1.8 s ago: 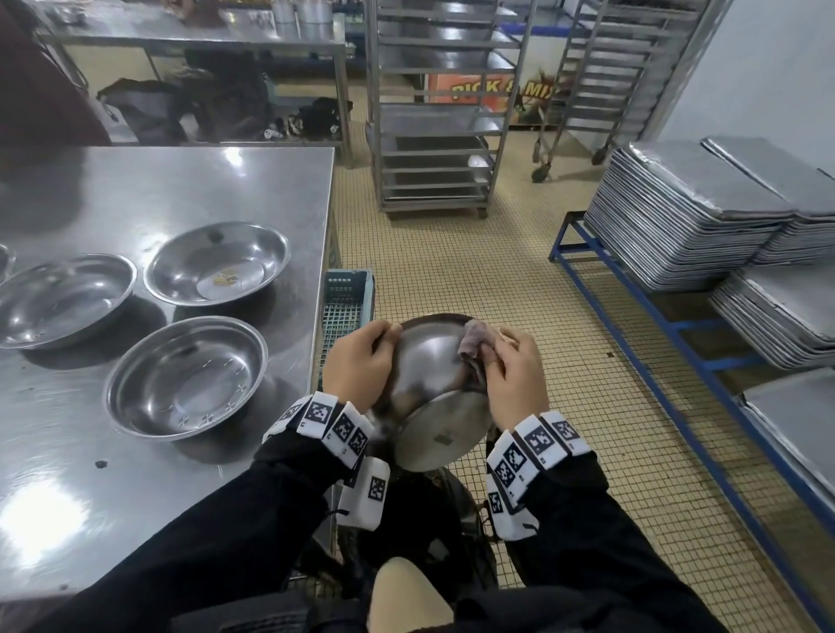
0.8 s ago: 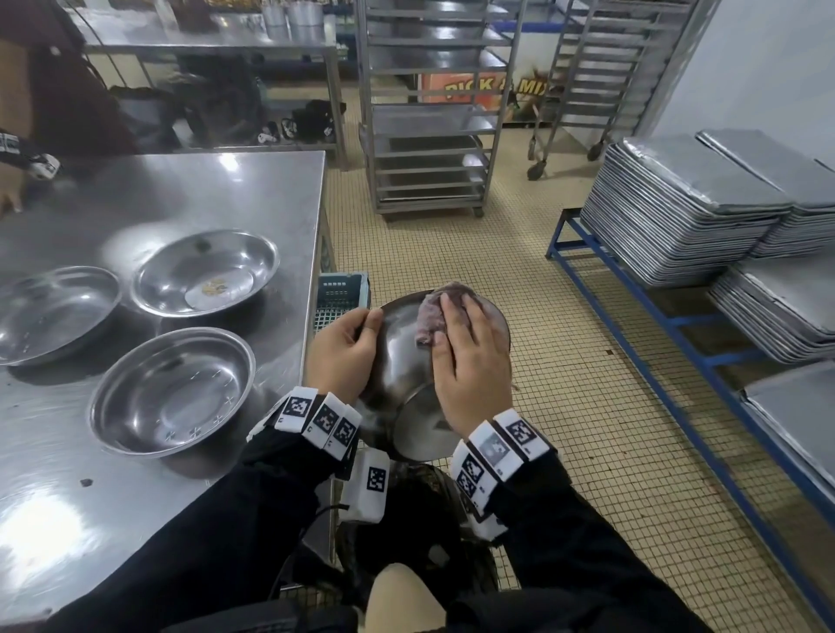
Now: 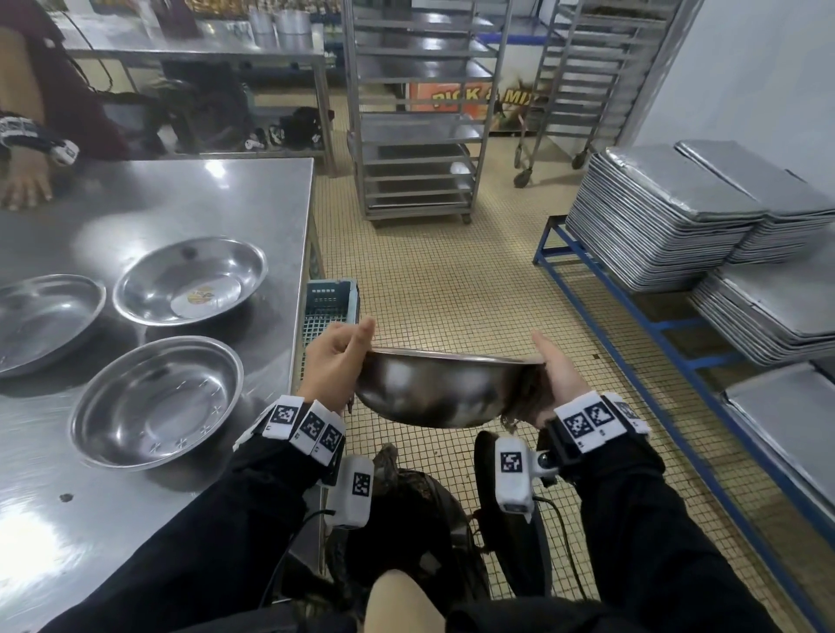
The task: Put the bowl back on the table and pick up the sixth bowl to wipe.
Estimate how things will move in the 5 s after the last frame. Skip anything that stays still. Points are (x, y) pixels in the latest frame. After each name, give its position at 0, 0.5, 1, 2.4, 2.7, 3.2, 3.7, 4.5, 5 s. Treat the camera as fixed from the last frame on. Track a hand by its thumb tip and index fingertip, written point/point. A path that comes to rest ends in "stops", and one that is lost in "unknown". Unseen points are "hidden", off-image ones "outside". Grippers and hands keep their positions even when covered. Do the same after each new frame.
large steel bowl: (446, 385) (428, 318) (388, 297) (398, 307) (375, 286) (355, 283) (367, 275) (364, 282) (368, 266)
grey-purple rag: (519, 402) (486, 410) (467, 397) (411, 293) (363, 338) (385, 373) (381, 317) (462, 283) (468, 304)
left hand: (372, 318)/(363, 362) (374, 324)/(327, 293) (346, 357)/(344, 342) (333, 315)/(337, 306) (313, 306)/(317, 302) (302, 309)/(306, 299) (309, 306)/(315, 304) (306, 311)/(312, 299) (324, 323)/(310, 299)
right hand: (520, 338)/(494, 377) (492, 370)/(502, 362) (490, 337)/(472, 346) (416, 314)/(414, 282) (369, 354)/(367, 323) (402, 353)/(399, 350) (363, 353)/(371, 321) (424, 312)/(459, 277) (449, 300)/(463, 301)

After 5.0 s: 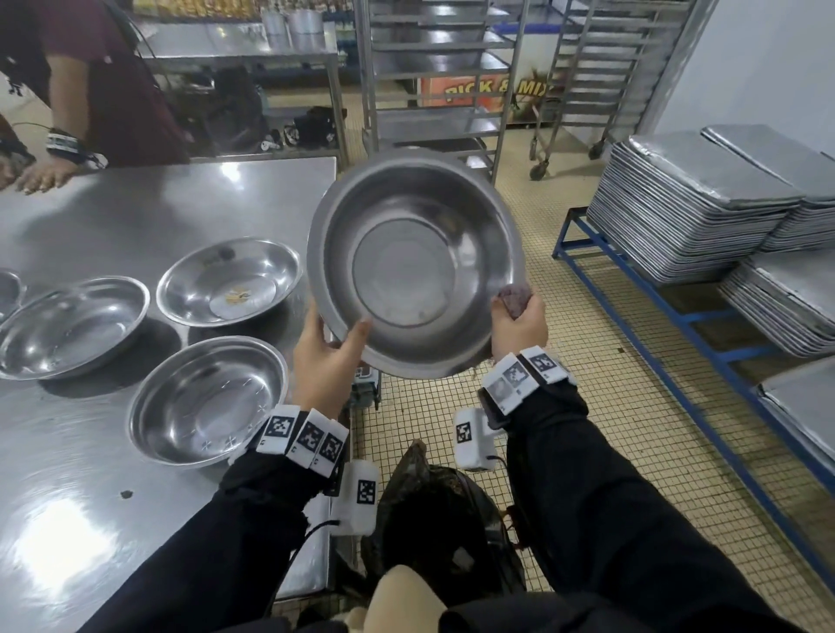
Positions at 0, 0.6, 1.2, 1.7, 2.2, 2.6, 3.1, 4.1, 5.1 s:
large steel bowl: (415, 264) (382, 288) (393, 282) (395, 270) (391, 298) (382, 259) (359, 268) (377, 266) (378, 264)
grey-purple rag: (514, 299) (456, 331) (428, 316) (465, 278) (500, 283) (484, 308) (456, 354) (393, 333) (478, 319)
left hand: (376, 321)/(360, 297) (334, 330)/(330, 303) (322, 308)/(330, 311) (330, 308)/(338, 300) (322, 321)/(329, 314) (355, 326)/(342, 308) (317, 332)/(311, 307) (313, 318)/(319, 303) (353, 333)/(342, 311)
right hand: (494, 295)/(508, 296) (429, 345)/(440, 313) (402, 359)/(400, 332) (435, 318)/(449, 280) (481, 282)/(488, 287) (465, 299)/(472, 307) (461, 336)/(463, 333) (383, 368)/(375, 346) (456, 308)/(465, 316)

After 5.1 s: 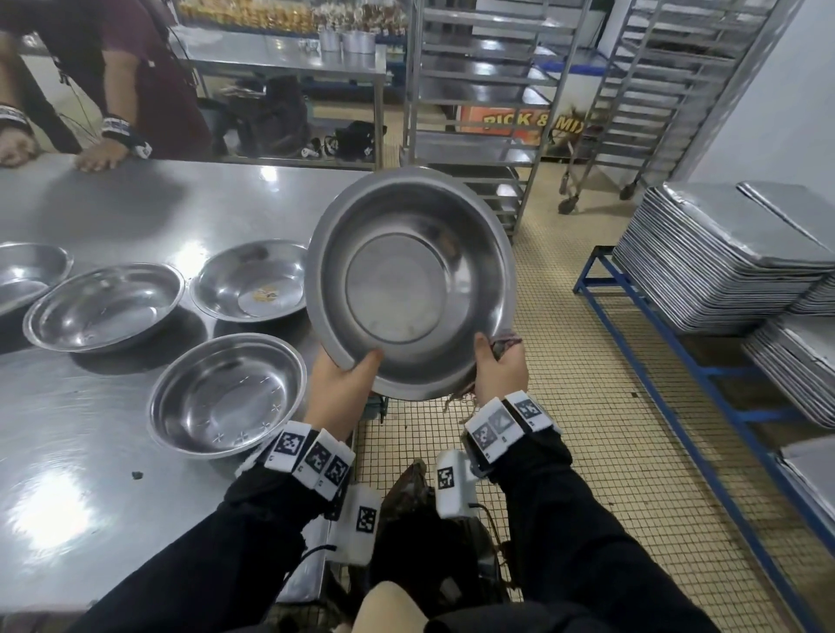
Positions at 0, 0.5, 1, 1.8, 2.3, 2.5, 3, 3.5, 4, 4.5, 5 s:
large steel bowl: (410, 283) (385, 313) (424, 309) (427, 337) (419, 294) (405, 277) (397, 311) (395, 312) (382, 314) (395, 312) (358, 302)
grey-purple rag: (500, 348) (480, 353) (457, 325) (522, 315) (513, 337) (493, 337) (372, 364) (432, 340) (484, 311) (491, 352) (455, 380)
left hand: (378, 347)/(369, 325) (337, 358)/(335, 328) (358, 339)/(362, 310) (362, 370)/(372, 360) (383, 354)/(364, 326) (381, 359)/(382, 350) (338, 339)/(339, 325) (324, 330)/(332, 323) (314, 340)/(327, 336) (341, 360)/(332, 327) (308, 358)/(301, 325)
right hand: (480, 335)/(487, 343) (464, 355)/(464, 342) (429, 366)/(434, 334) (507, 316)/(520, 308) (493, 331)/(507, 333) (478, 328)/(484, 332) (372, 391)/(370, 362) (405, 375)/(402, 351) (460, 342)/(481, 308) (474, 346)/(482, 356) (457, 354)/(456, 363)

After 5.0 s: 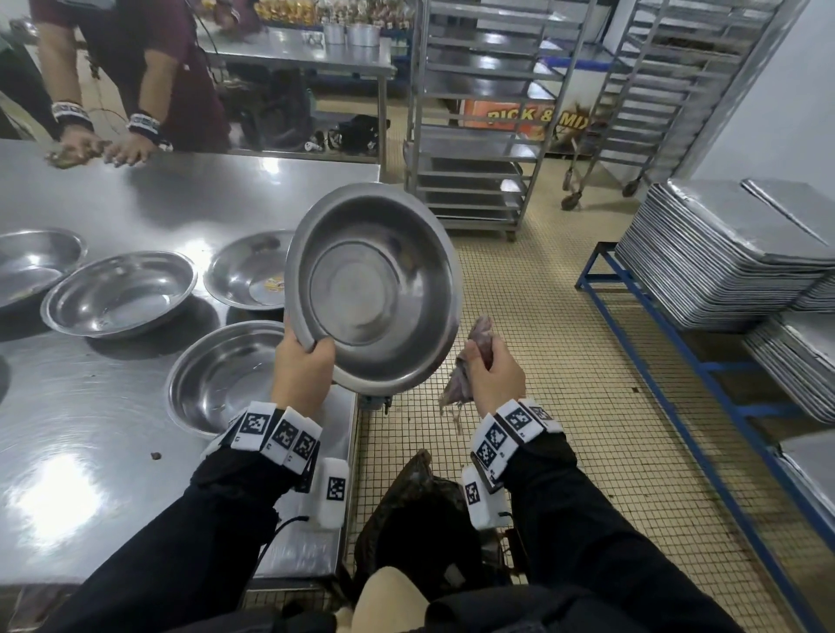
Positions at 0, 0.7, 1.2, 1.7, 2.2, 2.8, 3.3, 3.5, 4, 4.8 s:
large steel bowl: (373, 288) (404, 328) (405, 327) (413, 316) (395, 337) (412, 326) (412, 308) (418, 307) (415, 325) (418, 335)
grey-purple rag: (467, 365) (457, 321) (500, 302) (512, 327) (502, 318) (516, 325) (504, 341) (512, 339) (524, 326) (522, 324)
left hand: (325, 342)/(317, 310) (343, 353)/(353, 336) (340, 350)/(344, 340) (357, 335)/(349, 325) (315, 323)/(344, 322) (310, 300)/(344, 302) (358, 337)/(381, 353) (357, 326)/(366, 329) (335, 318)/(366, 318) (327, 307)/(368, 312)
right hand: (470, 340)/(467, 349) (460, 352)/(455, 311) (483, 301)/(488, 300) (493, 323)/(497, 324) (487, 314)/(485, 318) (495, 321)/(496, 324) (488, 332)/(495, 332) (496, 332)/(500, 333) (510, 321)/(510, 321) (499, 325)/(500, 314)

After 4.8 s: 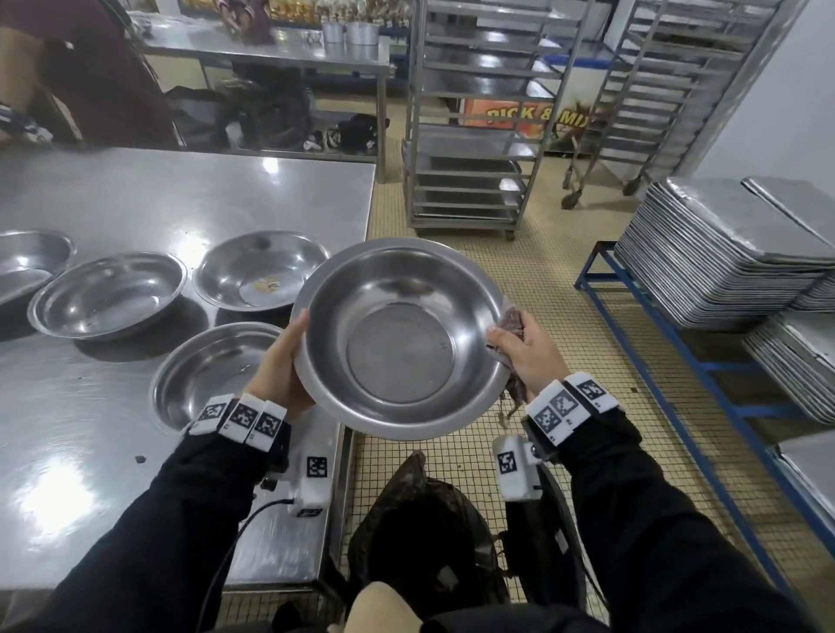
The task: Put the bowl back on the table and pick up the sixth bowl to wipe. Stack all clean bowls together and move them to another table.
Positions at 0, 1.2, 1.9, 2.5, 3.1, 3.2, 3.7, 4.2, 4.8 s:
large steel bowl: (403, 338) (414, 339) (420, 303) (423, 300) (373, 297) (356, 298) (225, 335) (55, 443) (93, 451)
grey-purple rag: (509, 326) (521, 319) (491, 370) (437, 289) (452, 394) (462, 397) (314, 405) (138, 475) (182, 459)
left hand: (310, 309)/(352, 315) (344, 324)/(372, 334) (383, 343)/(397, 349) (373, 326)/(367, 302) (339, 334)/(306, 310) (323, 331)/(298, 321) (100, 392)/(91, 394) outside outside
right hand: (485, 328)/(487, 316) (503, 326)/(505, 318) (484, 361)/(480, 359) (435, 326)/(428, 288) (466, 373)/(451, 370) (482, 363)/(465, 370) (295, 368)/(302, 369) (75, 473)/(79, 466) (120, 467)/(138, 448)

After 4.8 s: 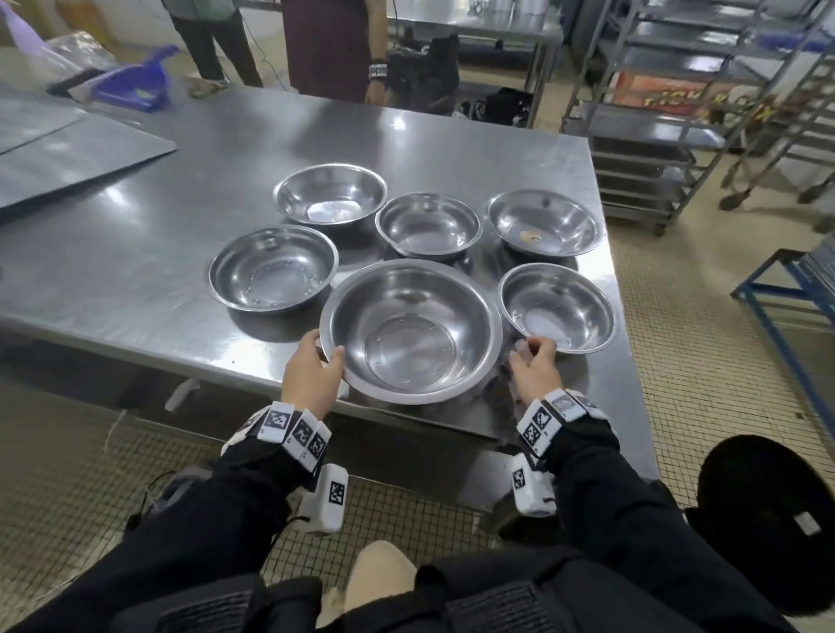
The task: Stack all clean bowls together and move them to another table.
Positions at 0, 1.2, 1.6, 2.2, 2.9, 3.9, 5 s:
grey-purple rag: (514, 363) (494, 371) (494, 371) (494, 371) (494, 371) (494, 371) hidden
shallow steel bowl with sticker: (543, 223) (543, 223) (543, 223) (549, 209) (421, 287) (414, 328) (414, 328)
left hand: (339, 345)/(330, 334) (463, 220)/(459, 227) (512, 225)/(502, 234) (513, 216)/(500, 212) (357, 290)/(349, 297) (284, 209)/(282, 215) (278, 165)/(278, 174)
right hand: (517, 353)/(525, 342) (583, 239)/(581, 234) unknown

